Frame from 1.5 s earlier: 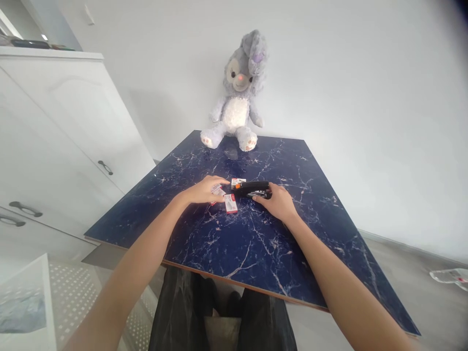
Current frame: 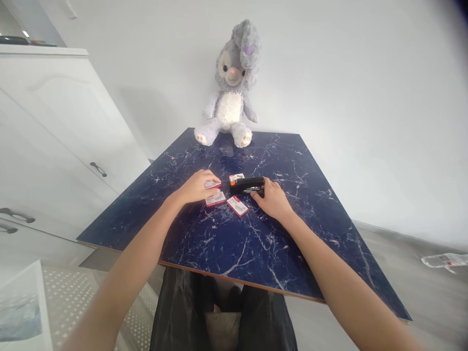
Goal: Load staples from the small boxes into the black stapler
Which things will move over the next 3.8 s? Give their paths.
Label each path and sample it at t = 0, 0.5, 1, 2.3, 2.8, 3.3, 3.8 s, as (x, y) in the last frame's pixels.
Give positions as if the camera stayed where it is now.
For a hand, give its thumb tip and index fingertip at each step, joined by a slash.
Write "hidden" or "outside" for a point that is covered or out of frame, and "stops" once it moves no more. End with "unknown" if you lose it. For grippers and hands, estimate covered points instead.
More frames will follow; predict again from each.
red and white staple box: (212, 184) (224, 192) (217, 178) (215, 183) (216, 183) (250, 187) (248, 185)
left hand: (220, 192)/(220, 186) (229, 192)/(231, 185) (224, 180)/(223, 174) (223, 188)/(220, 183) (221, 189)/(222, 177) (247, 188)/(254, 185) (240, 177)/(246, 172)
right hand: (254, 192)/(259, 180) (255, 192)/(257, 183) (249, 194)/(250, 182) (272, 191)/(269, 185) (273, 183)/(266, 181) (253, 193)/(252, 173) (256, 188)/(248, 180)

